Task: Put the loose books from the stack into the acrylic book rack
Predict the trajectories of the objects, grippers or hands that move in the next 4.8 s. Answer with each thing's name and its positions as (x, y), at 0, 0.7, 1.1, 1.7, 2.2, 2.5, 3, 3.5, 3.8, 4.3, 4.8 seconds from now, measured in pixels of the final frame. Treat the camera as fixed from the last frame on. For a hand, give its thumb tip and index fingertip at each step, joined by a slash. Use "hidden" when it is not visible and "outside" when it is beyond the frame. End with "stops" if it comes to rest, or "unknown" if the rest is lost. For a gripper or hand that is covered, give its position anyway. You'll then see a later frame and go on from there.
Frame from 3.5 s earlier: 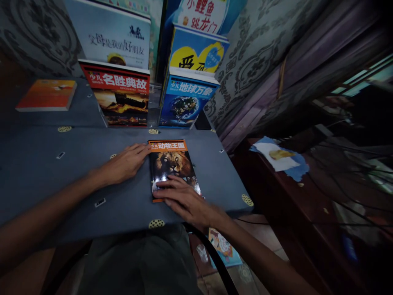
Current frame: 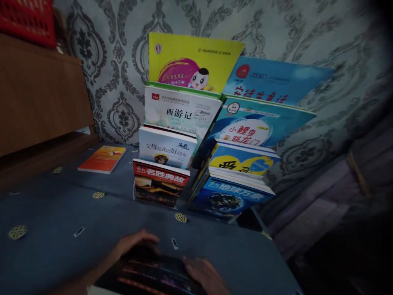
lion cover animal book: (154, 275) (161, 247) (154, 197) (157, 183) (161, 181) (158, 183) (157, 185) (158, 182) stops
left hand: (144, 241)/(158, 242) (140, 235)/(141, 212) (137, 193)/(133, 180) (142, 183)/(136, 172) (140, 183)/(137, 179) (139, 185)/(136, 182) (136, 181)/(135, 178) (137, 178)/(135, 179) stops

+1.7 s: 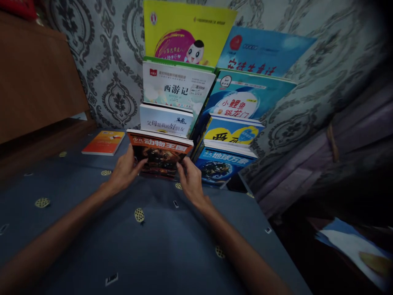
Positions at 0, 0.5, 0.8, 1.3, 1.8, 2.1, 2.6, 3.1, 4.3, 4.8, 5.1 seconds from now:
left hand: (146, 158)/(139, 149) (145, 158)/(141, 154) (144, 160)/(140, 157) (141, 157)/(140, 155) (142, 154)/(139, 155) (142, 153)/(139, 156) (142, 154)/(139, 155) (142, 154)/(140, 155) (142, 155)/(140, 154) (142, 155)/(140, 152) (143, 156)/(139, 150)

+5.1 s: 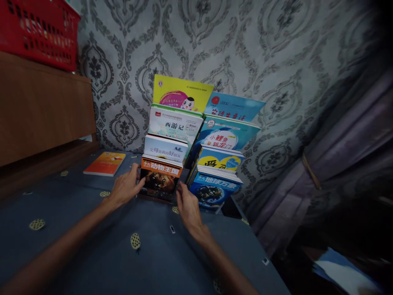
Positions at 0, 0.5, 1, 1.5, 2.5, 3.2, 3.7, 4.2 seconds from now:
orange and yellow storybook: (106, 164) (106, 164) (106, 164) (107, 163) (107, 181) (110, 196) (112, 203) (144, 235)
left hand: (143, 178)/(141, 172) (144, 179)/(142, 168) (114, 174)/(107, 170) (108, 171)/(111, 166) (107, 183)/(98, 178) (102, 197)/(94, 195) (116, 187)/(111, 182) (122, 239)/(112, 229)
right hand: (179, 192)/(175, 182) (181, 198)/(178, 189) (163, 227)/(155, 225) (163, 227)/(157, 229) (164, 225)/(156, 224) (163, 225)/(157, 226) (164, 227)/(157, 226) (161, 232)/(153, 226)

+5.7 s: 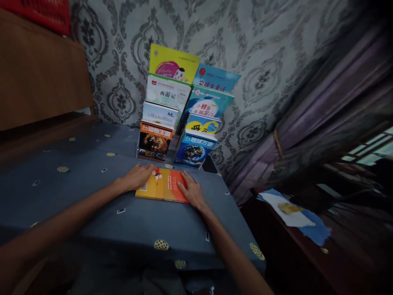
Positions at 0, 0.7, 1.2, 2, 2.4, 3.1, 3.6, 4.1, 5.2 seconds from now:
orange and yellow storybook: (165, 184) (164, 184) (164, 184) (164, 184) (165, 183) (168, 186) (166, 186) (170, 184) (170, 192)
left hand: (150, 175)/(156, 171) (143, 170)/(151, 162) (143, 170)/(151, 166) (154, 180)/(160, 175) (161, 201)/(171, 183) (160, 197)/(171, 192) (163, 201)/(172, 192) (164, 193)/(170, 188) (157, 177)/(160, 172)
right hand: (179, 182)/(181, 173) (140, 189)/(135, 183) (144, 203)/(139, 188) (173, 179)/(173, 170) (174, 183)/(175, 171) unknown

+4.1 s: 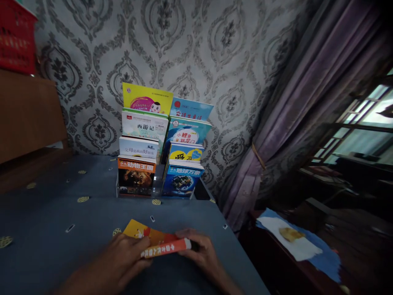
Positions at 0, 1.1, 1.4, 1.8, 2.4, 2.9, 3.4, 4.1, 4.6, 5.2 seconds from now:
orange and yellow storybook: (155, 241) (157, 248) (157, 247) (157, 244) (158, 243) (156, 246) (157, 245) (158, 211) stops
left hand: (146, 261)/(155, 247) (140, 225)/(143, 217) (140, 225)/(142, 219) (143, 227)/(151, 218) (141, 293)/outside (145, 246)/(151, 235) (144, 223)/(141, 216) (143, 193)/(148, 194) (142, 205)/(148, 205) (138, 202)/(149, 204)
right hand: (179, 251)/(177, 237) (148, 226)/(146, 213) (142, 231)/(146, 208) (171, 215)/(165, 207) (168, 218)/(164, 208) (164, 248)/(164, 226) (167, 251)/(169, 225) (171, 206)/(171, 205) (169, 212)/(168, 207) (172, 210)/(168, 207)

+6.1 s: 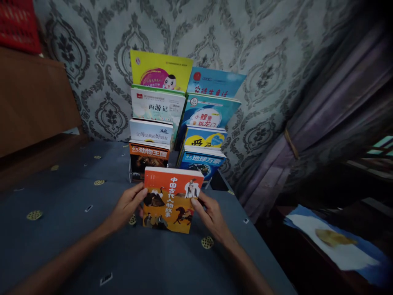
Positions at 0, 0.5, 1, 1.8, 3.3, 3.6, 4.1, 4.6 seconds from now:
orange and yellow storybook: (171, 200) (179, 224) (160, 200) (150, 193) (143, 151) (146, 153) (146, 155) (147, 157)
left hand: (150, 190)/(156, 192) (141, 214)/(140, 232) (136, 194)/(141, 200) (128, 188)/(135, 191) (116, 146)/(124, 148) (123, 149)/(129, 152) (126, 152)/(130, 154) (131, 156)/(132, 153)
right hand: (192, 198)/(185, 201) (198, 232)/(195, 246) (181, 204)/(181, 214) (170, 197)/(169, 202) (164, 155)/(165, 159) (166, 156)/(165, 157) (164, 159)/(162, 157) (163, 160)/(161, 157)

